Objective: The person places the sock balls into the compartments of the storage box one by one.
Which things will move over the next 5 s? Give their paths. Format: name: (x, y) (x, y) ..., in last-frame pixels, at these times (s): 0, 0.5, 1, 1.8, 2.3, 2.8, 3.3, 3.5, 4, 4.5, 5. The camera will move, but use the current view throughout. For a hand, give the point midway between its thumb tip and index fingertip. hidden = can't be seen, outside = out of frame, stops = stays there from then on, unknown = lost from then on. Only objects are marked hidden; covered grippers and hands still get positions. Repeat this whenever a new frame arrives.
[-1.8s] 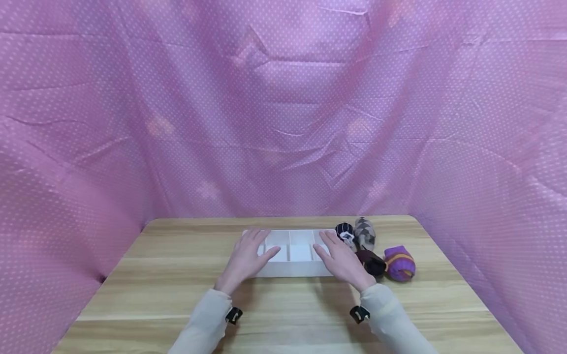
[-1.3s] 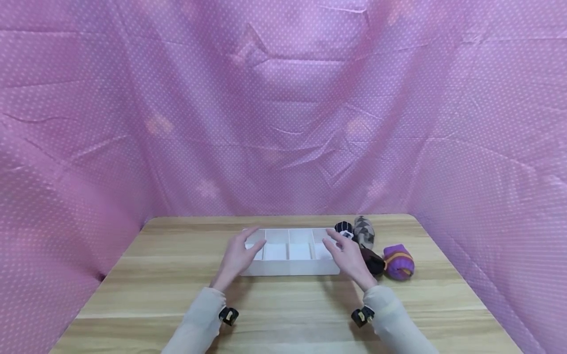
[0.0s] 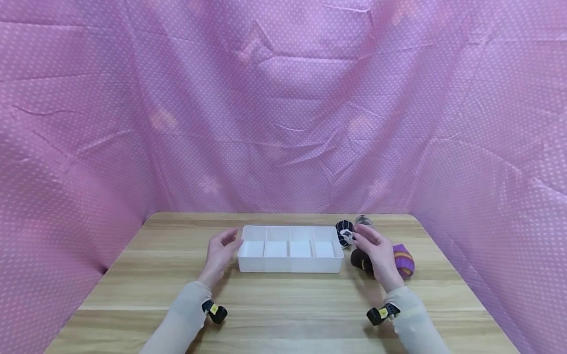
purple sock ball with orange stripe: (401, 263) (401, 263) (401, 263) (401, 263) (401, 263) (395, 260) (394, 259) (394, 259) (397, 256) (400, 247) (392, 239)
right hand: (352, 230) (363, 233) (385, 237) (396, 245) (394, 253) (394, 255) (393, 255) (392, 255) (394, 252) (399, 245) (393, 237)

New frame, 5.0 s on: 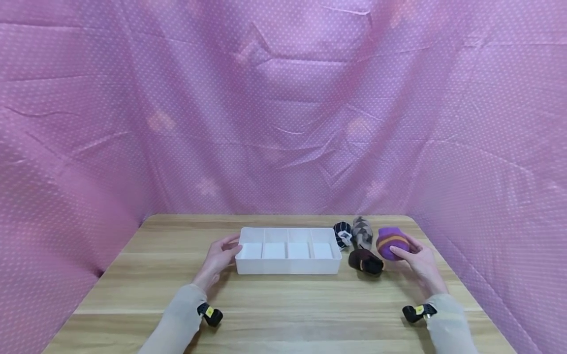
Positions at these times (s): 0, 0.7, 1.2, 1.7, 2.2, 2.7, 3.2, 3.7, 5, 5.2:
purple sock ball with orange stripe: (392, 243) (369, 234) (351, 233) (340, 234) (332, 236) (330, 239) (329, 243) (325, 240) (326, 245) (327, 246)
right hand: (393, 239) (369, 231) (350, 229) (340, 230) (330, 230) (325, 233) (323, 236) (316, 235) (317, 243) (318, 243)

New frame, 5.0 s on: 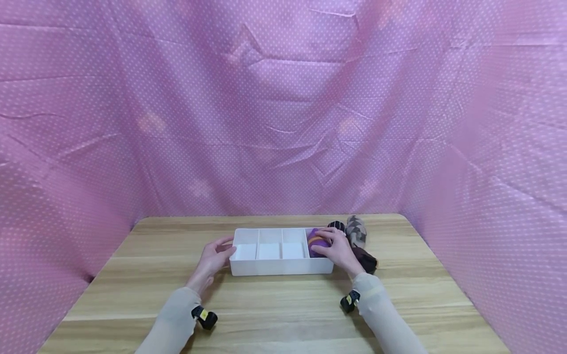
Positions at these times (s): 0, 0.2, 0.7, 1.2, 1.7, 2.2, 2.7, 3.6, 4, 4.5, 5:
right hand: (309, 240) (311, 240) (315, 234) (322, 229) (333, 229) (346, 235) (358, 247) (356, 254) stops

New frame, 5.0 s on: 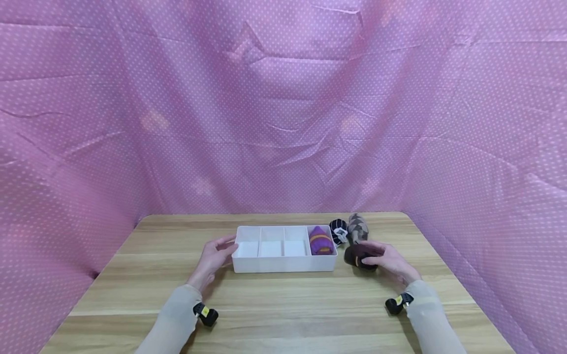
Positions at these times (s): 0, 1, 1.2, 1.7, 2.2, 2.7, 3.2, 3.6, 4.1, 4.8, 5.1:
dark brown sock ball: (361, 257) (357, 245) (356, 244) (353, 238) (341, 233) (325, 229) (312, 225) (305, 227) (299, 233) (296, 237) (295, 239)
right hand: (357, 251) (354, 240) (353, 239) (349, 234) (339, 229) (322, 225) (309, 221) (301, 223) (293, 227) (292, 231) (292, 235)

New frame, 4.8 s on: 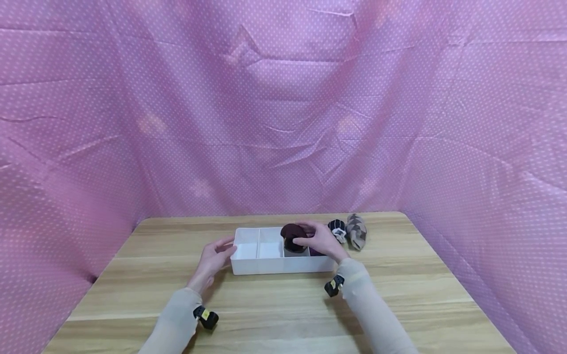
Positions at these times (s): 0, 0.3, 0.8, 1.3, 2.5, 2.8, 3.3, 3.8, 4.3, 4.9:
right hand: (290, 232) (290, 235) (291, 232) (303, 224) (349, 219) (351, 218) (347, 222) (349, 227) (352, 228) (356, 223)

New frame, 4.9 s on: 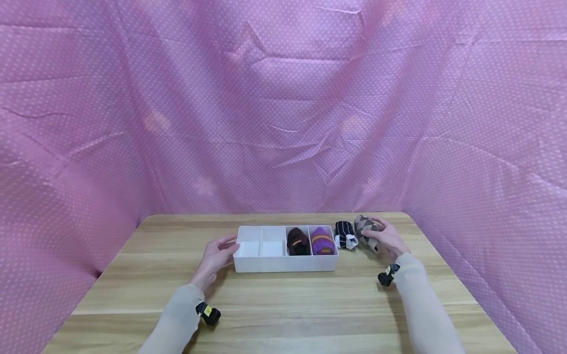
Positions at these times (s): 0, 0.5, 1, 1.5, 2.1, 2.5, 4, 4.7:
beige and grey argyle sock ball: (368, 233) (365, 226) (357, 220) (344, 218) (321, 218) (311, 219) (281, 232) (276, 238)
right hand: (360, 224) (358, 220) (352, 215) (338, 209) (316, 208) (307, 211) (275, 222) (269, 231)

